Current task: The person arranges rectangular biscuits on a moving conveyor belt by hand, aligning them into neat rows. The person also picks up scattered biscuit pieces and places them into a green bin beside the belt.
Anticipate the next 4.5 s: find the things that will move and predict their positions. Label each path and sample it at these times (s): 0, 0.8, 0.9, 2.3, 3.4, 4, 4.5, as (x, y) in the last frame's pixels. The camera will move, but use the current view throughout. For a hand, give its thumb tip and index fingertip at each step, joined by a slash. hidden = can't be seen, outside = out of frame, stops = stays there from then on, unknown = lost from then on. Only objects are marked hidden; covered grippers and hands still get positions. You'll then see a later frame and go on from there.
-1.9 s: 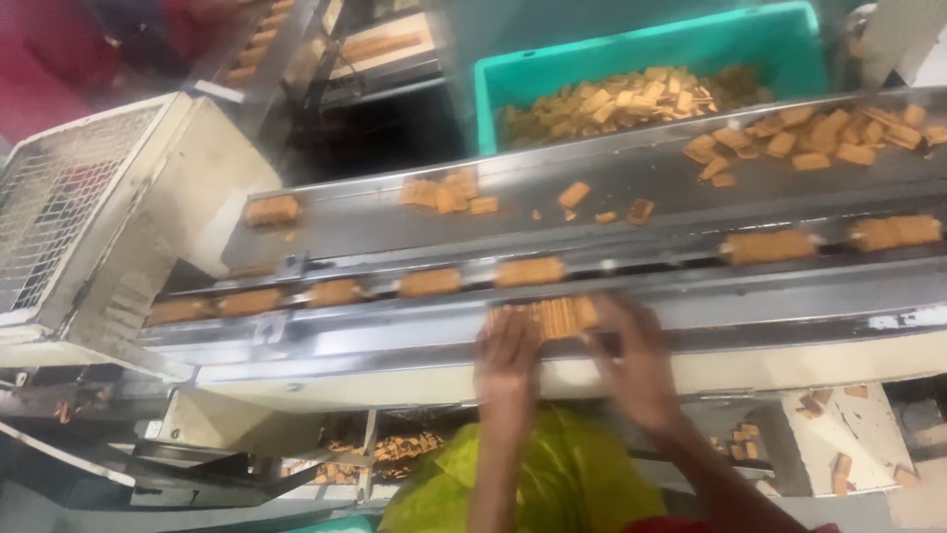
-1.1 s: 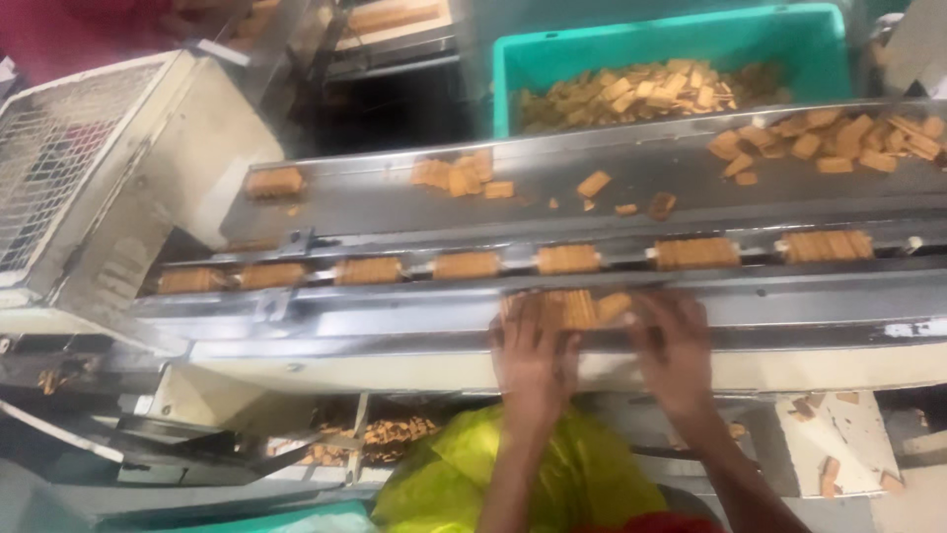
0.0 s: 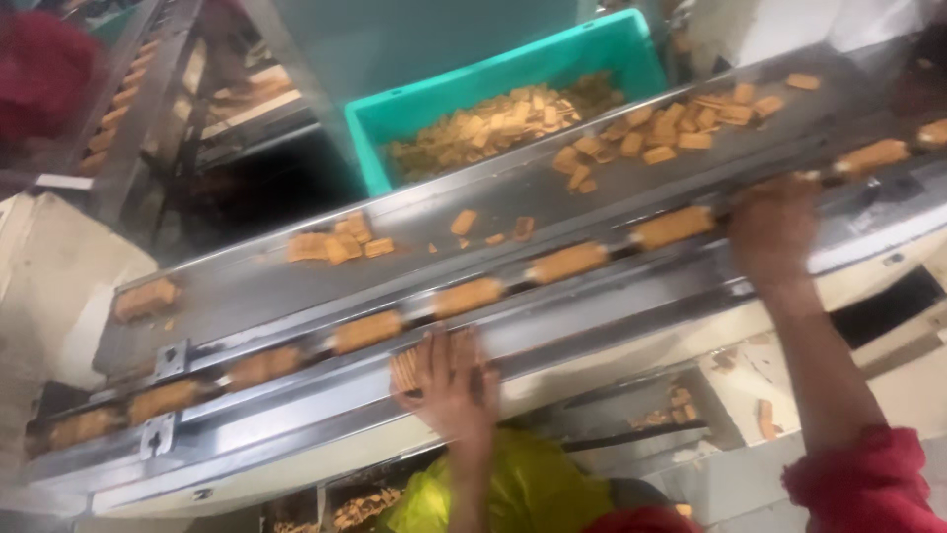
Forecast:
row of stacked biscuits: (436, 363) (396, 376) (397, 376) (397, 368) (386, 375) (458, 354) (476, 341)
handful of loose biscuits: (351, 234) (351, 234) (351, 234) (333, 229) (374, 315) (503, 343) hidden
left hand: (485, 360)/(465, 328) (445, 372)/(425, 338) (446, 372)/(426, 337) (462, 369)/(421, 336) (440, 370)/(415, 339) (504, 364)/(483, 331) (524, 351)/(492, 317)
right hand: (738, 208)/(753, 202) (492, 227)/(490, 187) (508, 255)/(489, 220) (350, 213)/(361, 202) (375, 304)/(378, 294) (512, 338)/(506, 297) (555, 333)/(525, 299)

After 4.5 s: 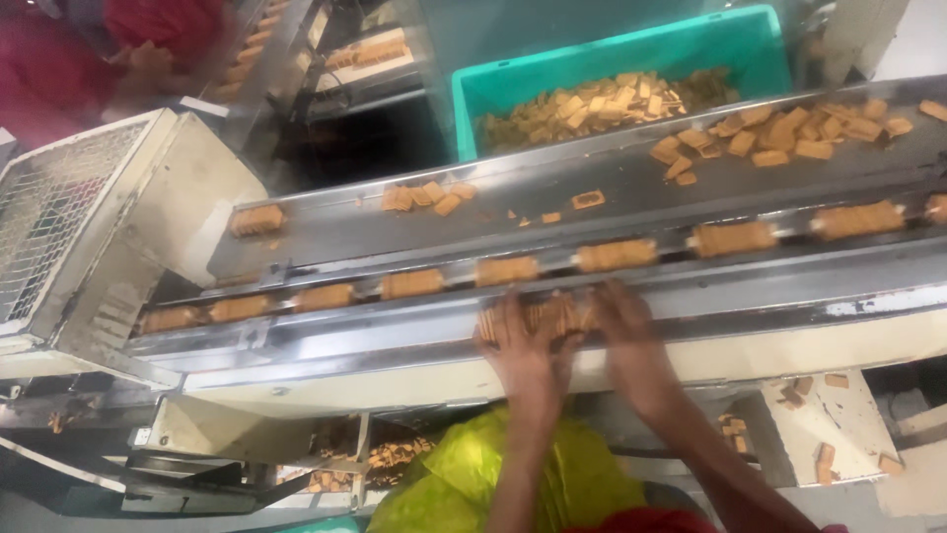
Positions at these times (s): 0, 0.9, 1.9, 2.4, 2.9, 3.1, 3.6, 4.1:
row of stacked biscuits: (539, 318) (555, 315) (497, 320) (453, 338) (451, 339) (460, 338) (460, 335) (444, 339)
handful of loose biscuits: (410, 197) (410, 197) (410, 197) (410, 197) (410, 197) (413, 195) (470, 199) (465, 279)
left hand: (583, 338)/(559, 298) (578, 331)/(538, 279) (558, 328)/(502, 288) (508, 343)/(459, 312) (510, 348)/(457, 312) (518, 349)/(468, 312) (519, 349)/(467, 308) (501, 344)/(451, 316)
right hand: (616, 330)/(594, 289) (625, 319)/(619, 295) (589, 288)/(581, 257) (574, 262)/(572, 256) (423, 249)/(409, 225) (394, 230)/(385, 201) (450, 209)/(448, 201) (455, 284)/(448, 279)

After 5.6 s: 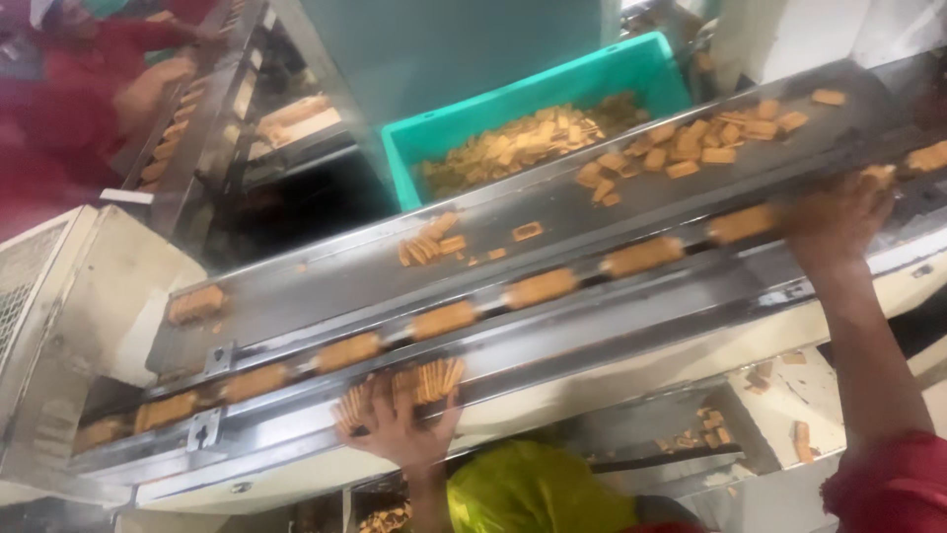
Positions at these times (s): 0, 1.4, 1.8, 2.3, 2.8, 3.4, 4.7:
row of stacked biscuits: (400, 394) (405, 389) (495, 353) (462, 369) (446, 374) stops
single rectangular biscuit: hidden (433, 253) (433, 253) (433, 253) (433, 253) (448, 240) hidden
left hand: (451, 391)/(403, 369) (464, 383)/(411, 359) (504, 372)/(449, 340) (470, 383)/(432, 356) (439, 398)/(397, 368) stops
right hand: (783, 202)/(813, 191) (484, 343)/(462, 311) (536, 362)/(529, 315) (516, 376)/(515, 333) (504, 378)/(497, 349) (462, 244)/(458, 238) (458, 225)/(441, 205)

